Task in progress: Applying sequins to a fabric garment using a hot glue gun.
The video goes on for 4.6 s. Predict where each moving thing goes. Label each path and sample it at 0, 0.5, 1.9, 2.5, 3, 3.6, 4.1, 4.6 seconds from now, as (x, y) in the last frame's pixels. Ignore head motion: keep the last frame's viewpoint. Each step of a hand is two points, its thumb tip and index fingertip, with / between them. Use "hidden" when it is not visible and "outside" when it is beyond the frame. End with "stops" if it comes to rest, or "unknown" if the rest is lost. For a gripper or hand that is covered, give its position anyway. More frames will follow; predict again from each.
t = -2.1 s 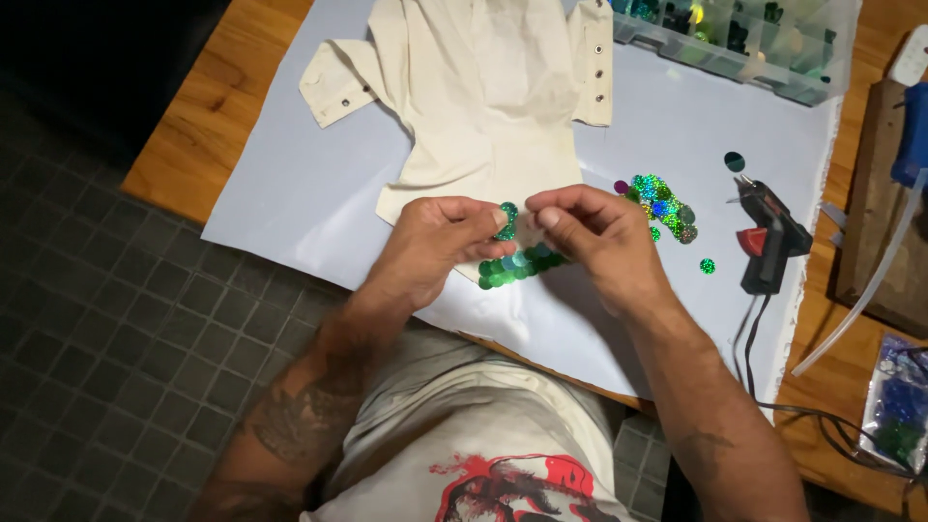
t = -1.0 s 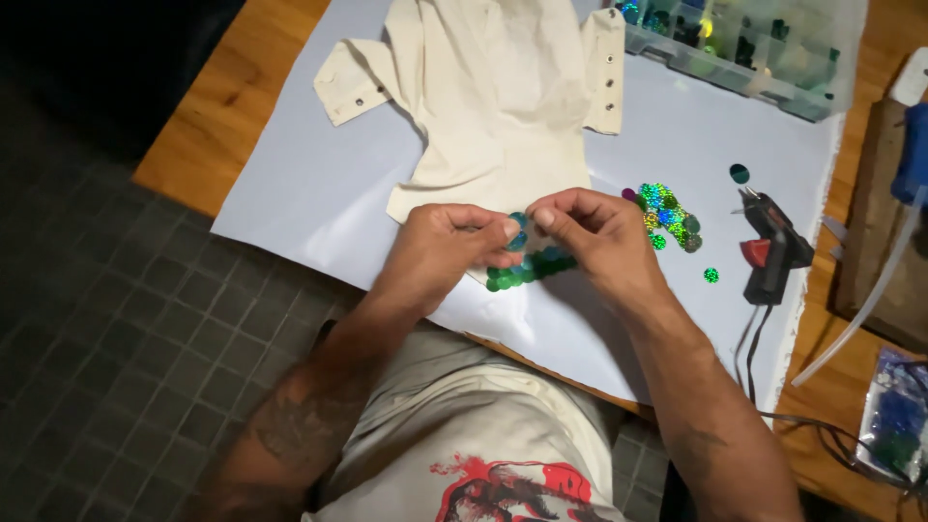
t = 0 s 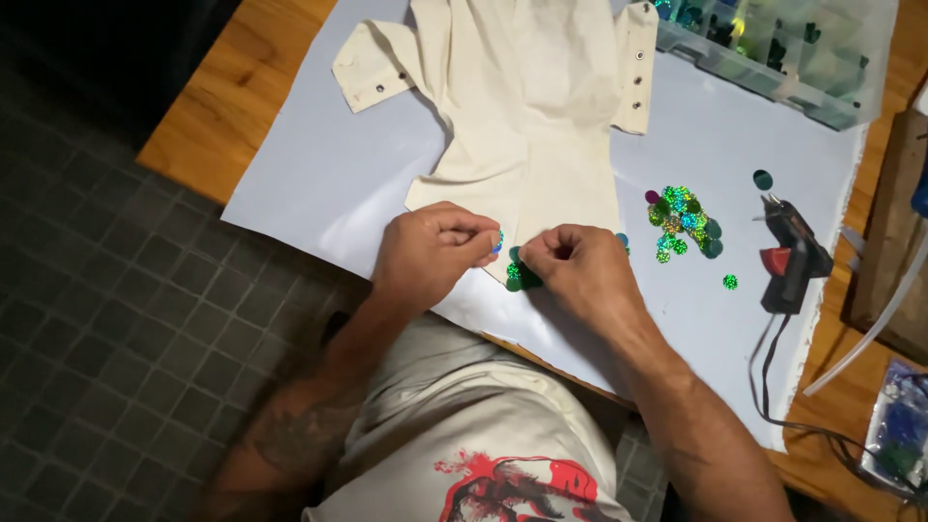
small stack of blue-green sequins: (497, 242) (498, 243) (492, 217) (492, 218) (491, 218) (491, 219) (489, 219) (517, 235)
left hand: (495, 238)/(495, 223) (493, 238)/(502, 226) (485, 222)/(492, 220) (484, 223)/(491, 219) (483, 223)/(488, 218) (480, 221)/(488, 213) (476, 225)/(487, 211) (517, 239)/(515, 212)
right hand: (524, 254)/(530, 262) (528, 241)/(530, 252) (521, 259)/(517, 249) (527, 267)/(516, 264) (545, 276)/(530, 266) (526, 277)/(506, 261) (538, 275)/(510, 258) (524, 238)/(530, 225)

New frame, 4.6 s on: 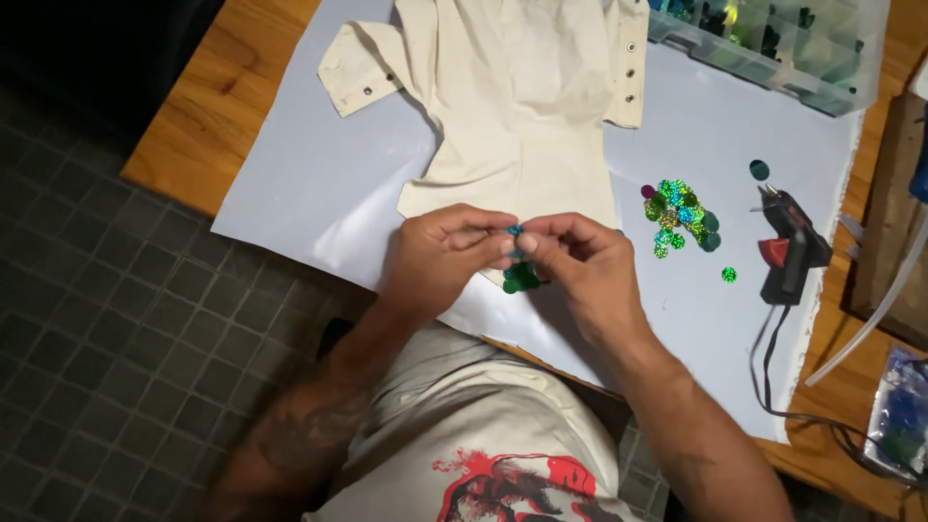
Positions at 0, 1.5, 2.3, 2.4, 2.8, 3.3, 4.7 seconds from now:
small stack of blue-green sequins: (515, 238) (524, 273) (502, 221) stops
left hand: (514, 242)/(512, 214) (527, 268)/(529, 252) (502, 217)/(503, 197) stops
right hand: (522, 241)/(527, 227) (550, 264)/(535, 249) (535, 249)/(534, 240) (530, 249)/(527, 242) (524, 256)/(527, 251) (523, 260)/(519, 258) (548, 268)/(519, 261)

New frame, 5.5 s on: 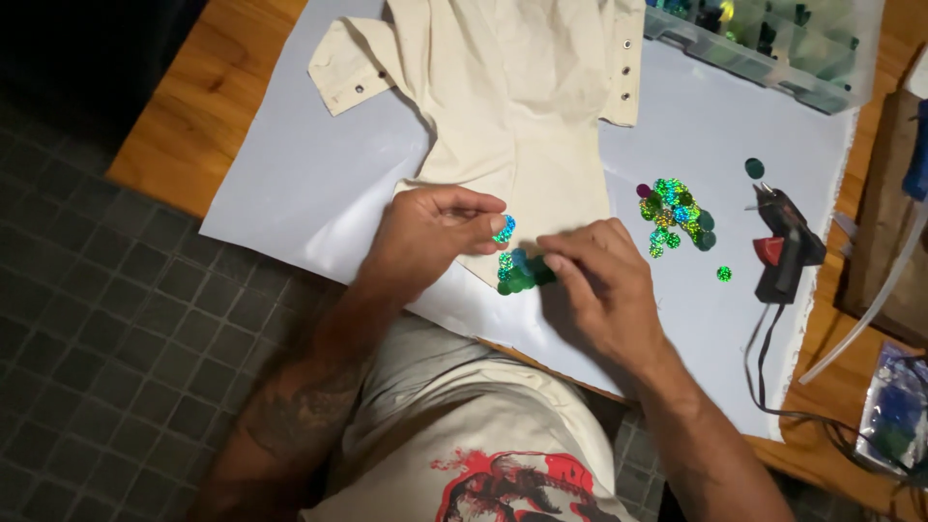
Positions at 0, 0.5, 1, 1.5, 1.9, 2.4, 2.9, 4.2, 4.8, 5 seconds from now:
small stack of blue-green sequins: (503, 228) (543, 245) (554, 241) (514, 212) (508, 216) (508, 213) (509, 213) (507, 218) stops
teal holographic sequin: hidden hidden (559, 232) (538, 246) (527, 251) stops
left hand: (506, 223)/(502, 205) (541, 244)/(537, 218) (551, 244)/(551, 214) (516, 203)/(514, 185) (505, 208)/(508, 188) (505, 209)/(507, 189) (505, 210)/(506, 193) (501, 214)/(505, 194) (500, 215)/(507, 196) (517, 213)/(513, 197)
right hand: (548, 259)/(534, 242) (553, 237)/(554, 237) (580, 255)/(566, 241) (545, 246)/(547, 238) (533, 258)/(531, 251) (537, 262)/(532, 255) (539, 270)/(532, 261) (542, 279)/(532, 262) (533, 278)/(523, 260) (581, 249)/(568, 228)

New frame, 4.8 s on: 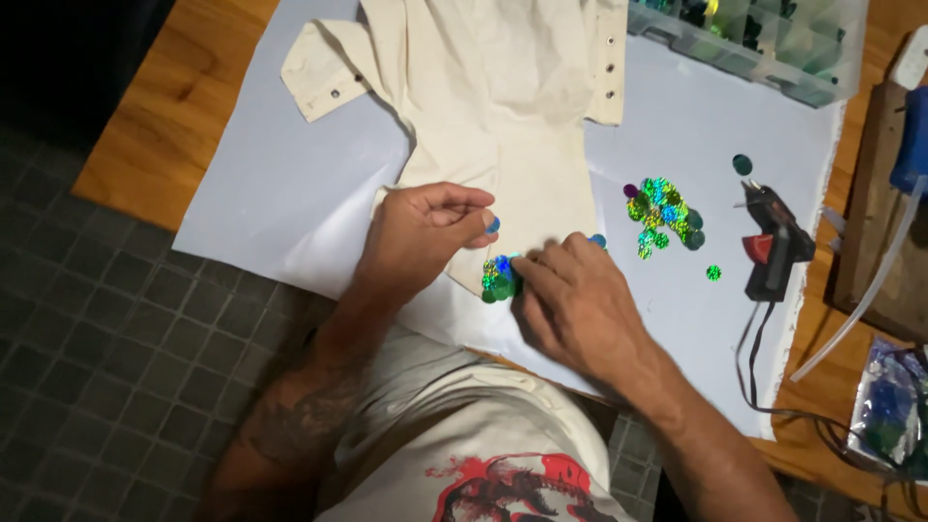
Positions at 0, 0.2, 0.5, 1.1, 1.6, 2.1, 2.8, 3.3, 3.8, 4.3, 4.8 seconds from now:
small stack of blue-green sequins: (493, 225) (498, 224) (538, 236) (560, 254) (575, 251) (531, 210) stops
blue holographic sequin: hidden hidden hidden (575, 255) (593, 249) (531, 247) stops
left hand: (485, 219)/(491, 199) (501, 218)/(497, 200) (535, 231)/(527, 212) (550, 247)/(542, 225) (576, 240)/(573, 216) (531, 204)/(528, 186) stops
right hand: (519, 284)/(509, 264) (567, 253)/(553, 232) (551, 254)/(546, 243) (599, 265)/(589, 263) (605, 261)/(600, 252) (536, 252)/(538, 247) (538, 259)/(538, 260) (569, 246)/(559, 237) (553, 265)/(541, 257) (557, 264)/(540, 255) (582, 265)/(566, 247)

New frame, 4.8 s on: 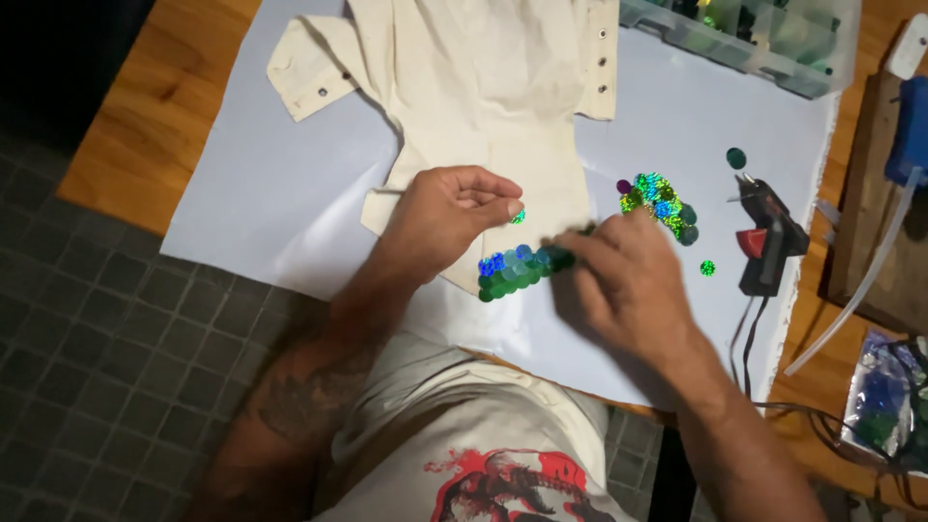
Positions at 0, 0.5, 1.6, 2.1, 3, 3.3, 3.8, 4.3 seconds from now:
small stack of blue-green sequins: (516, 216) (516, 217) (571, 218) (592, 219) (555, 232) (540, 229) (509, 217) (508, 216)
teal holographic sequin: hidden hidden (579, 209) (598, 209) (581, 220) (563, 218) (537, 244) (534, 248)
left hand: (517, 211)/(518, 193) (516, 211)/(518, 193) (574, 221)/(567, 195) (588, 222)/(587, 205) (562, 221)/(564, 219) (541, 218)/(544, 216) (511, 206)/(509, 202) (511, 207)/(508, 204)
right hand: (573, 267)/(557, 248) (539, 277)/(522, 257) (594, 208)/(590, 212) (614, 214)/(609, 223) (598, 233)/(590, 227) (577, 229)/(574, 220) (543, 248)/(543, 248) (546, 250)/(542, 252)

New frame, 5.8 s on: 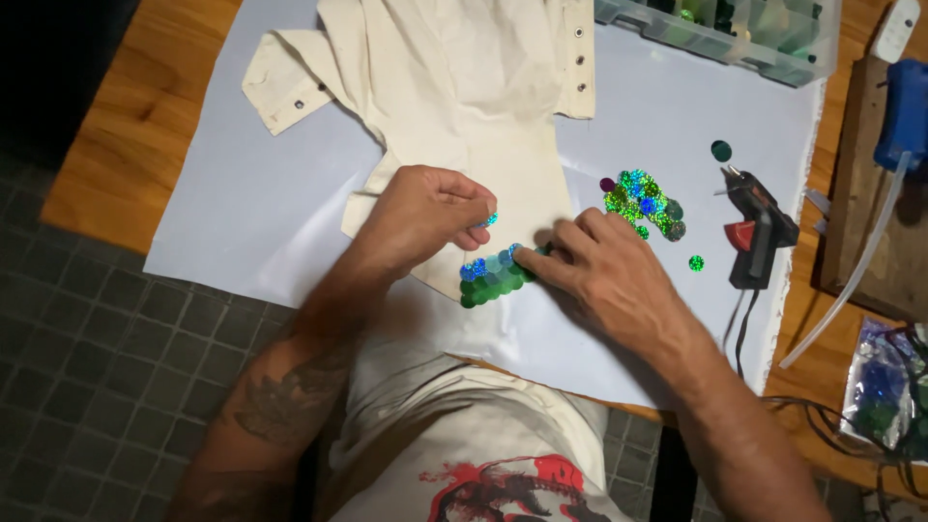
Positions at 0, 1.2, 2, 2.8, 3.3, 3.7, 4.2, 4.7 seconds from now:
black hot glue gun: (761, 226) (761, 226) (761, 226) (795, 203) (639, 273) (627, 295) (622, 301) (609, 286)
long translucent glue stick: (861, 268) (861, 268) (861, 268) (861, 268) (861, 268) (869, 279) (874, 468) (763, 460)
small stack of blue-green sequins: (490, 219) (487, 216) (597, 207) (625, 230) (642, 244) stops
left hand: (492, 208)/(490, 204) (493, 205)/(487, 200) (602, 209)/(607, 199) (695, 267)/(686, 232) (657, 321)/(657, 292) (636, 340)/(640, 283) (628, 354)/(623, 292) (620, 334)/(604, 279)
right hand: (549, 256)/(518, 252) (554, 256)/(514, 250) (744, 240)/(744, 212) (748, 244)/(776, 250) (769, 343)/(794, 315) (813, 311)/(796, 333) (741, 377)/(744, 349) (703, 356)/(700, 329)

